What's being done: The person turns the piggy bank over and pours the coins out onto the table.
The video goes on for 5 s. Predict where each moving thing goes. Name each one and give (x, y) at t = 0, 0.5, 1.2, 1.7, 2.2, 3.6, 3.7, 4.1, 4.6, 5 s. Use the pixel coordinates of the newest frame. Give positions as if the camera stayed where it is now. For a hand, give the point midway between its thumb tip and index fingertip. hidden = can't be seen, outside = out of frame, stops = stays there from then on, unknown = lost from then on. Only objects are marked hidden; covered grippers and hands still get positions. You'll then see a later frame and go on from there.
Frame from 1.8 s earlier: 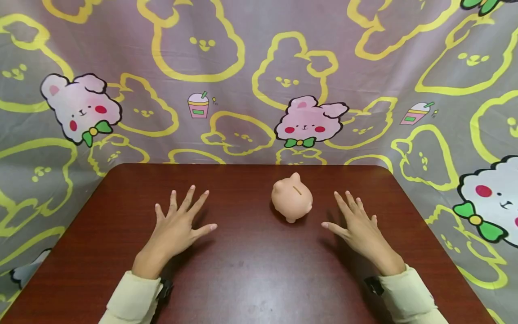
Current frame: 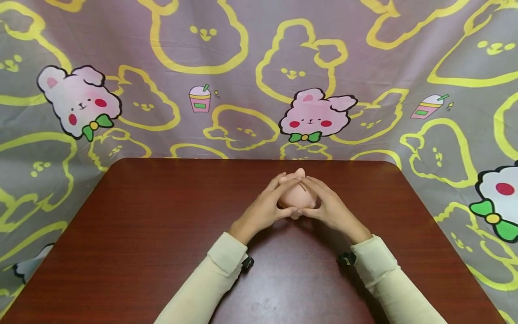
left hand: (299, 195) (298, 197) (299, 199) (299, 200) (291, 195) (287, 187) (288, 185) (295, 190) (296, 203) (298, 204)

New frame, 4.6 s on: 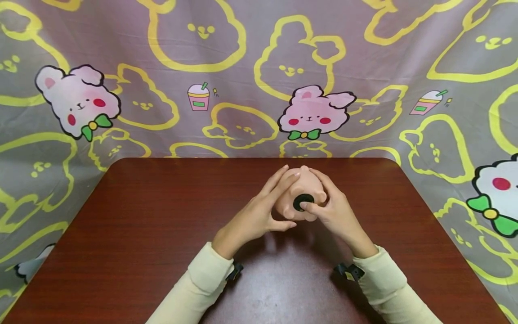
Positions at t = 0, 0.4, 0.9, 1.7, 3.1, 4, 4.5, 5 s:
pink piggy bank: (299, 193) (298, 196) (296, 197) (291, 197) (288, 195) (291, 194) stops
black round plug: (303, 202) (301, 204) (299, 203) (294, 200) (293, 198) (297, 198) stops
right hand: (304, 186) (300, 188) (300, 191) (298, 197) (292, 201) (299, 198) stops

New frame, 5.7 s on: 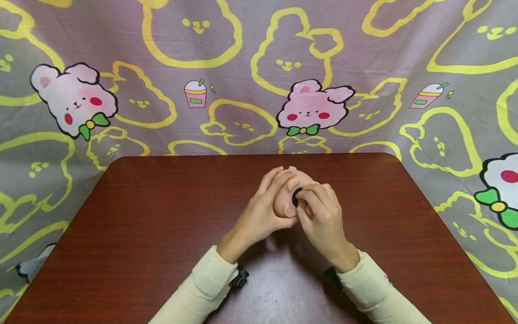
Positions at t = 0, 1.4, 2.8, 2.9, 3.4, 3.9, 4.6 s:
black round plug: (299, 196) (301, 197) (330, 197) (335, 197) (352, 197) (361, 202) (365, 206)
right hand: (300, 197) (303, 197) (333, 196) (339, 195) (354, 194) (362, 199) (366, 202)

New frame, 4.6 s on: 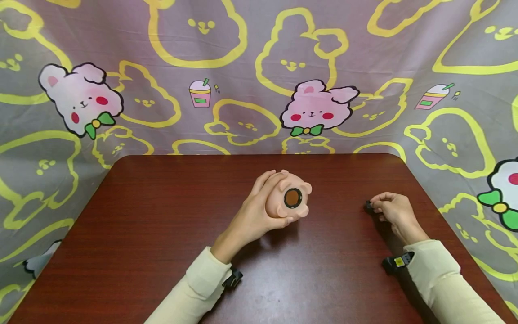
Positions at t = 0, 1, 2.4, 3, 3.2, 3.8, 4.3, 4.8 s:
right hand: (370, 203) (362, 201) (300, 193) (297, 197) (295, 202) (288, 213) (291, 209) (296, 196)

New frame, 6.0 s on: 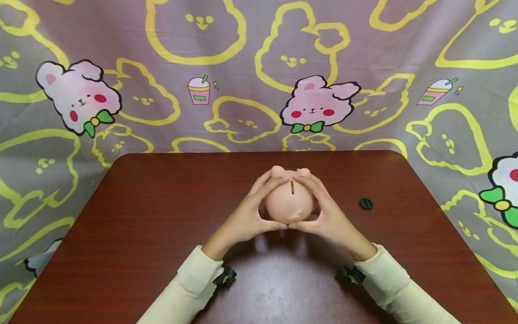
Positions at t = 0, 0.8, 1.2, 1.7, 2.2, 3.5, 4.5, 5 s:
pink piggy bank: (289, 197) (288, 197) (286, 199) (285, 205) (284, 206) (284, 198) (280, 184) (280, 181)
left hand: (288, 204) (283, 206) (282, 208) (280, 198) (281, 201) (277, 211) (277, 170) (277, 169)
right hand: (291, 202) (291, 206) (291, 206) (290, 198) (289, 201) (290, 211) (288, 173) (287, 171)

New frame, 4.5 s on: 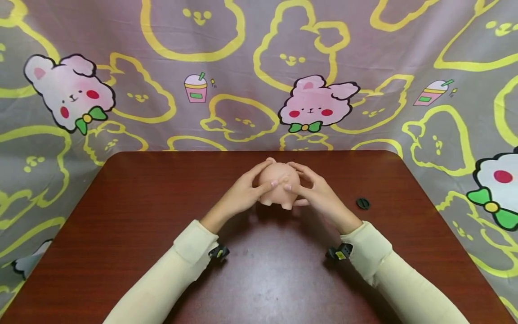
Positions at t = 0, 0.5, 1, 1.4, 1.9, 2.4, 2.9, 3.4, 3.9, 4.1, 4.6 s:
pink piggy bank: (278, 184) (278, 181) (276, 177) (274, 177) (273, 177) (280, 175) (282, 176) (278, 176) (277, 177) (281, 174) (281, 183)
right hand: (286, 174) (285, 171) (279, 181) (277, 186) (277, 185) (293, 171) (294, 173) (281, 183) (279, 186) (285, 179) (290, 174)

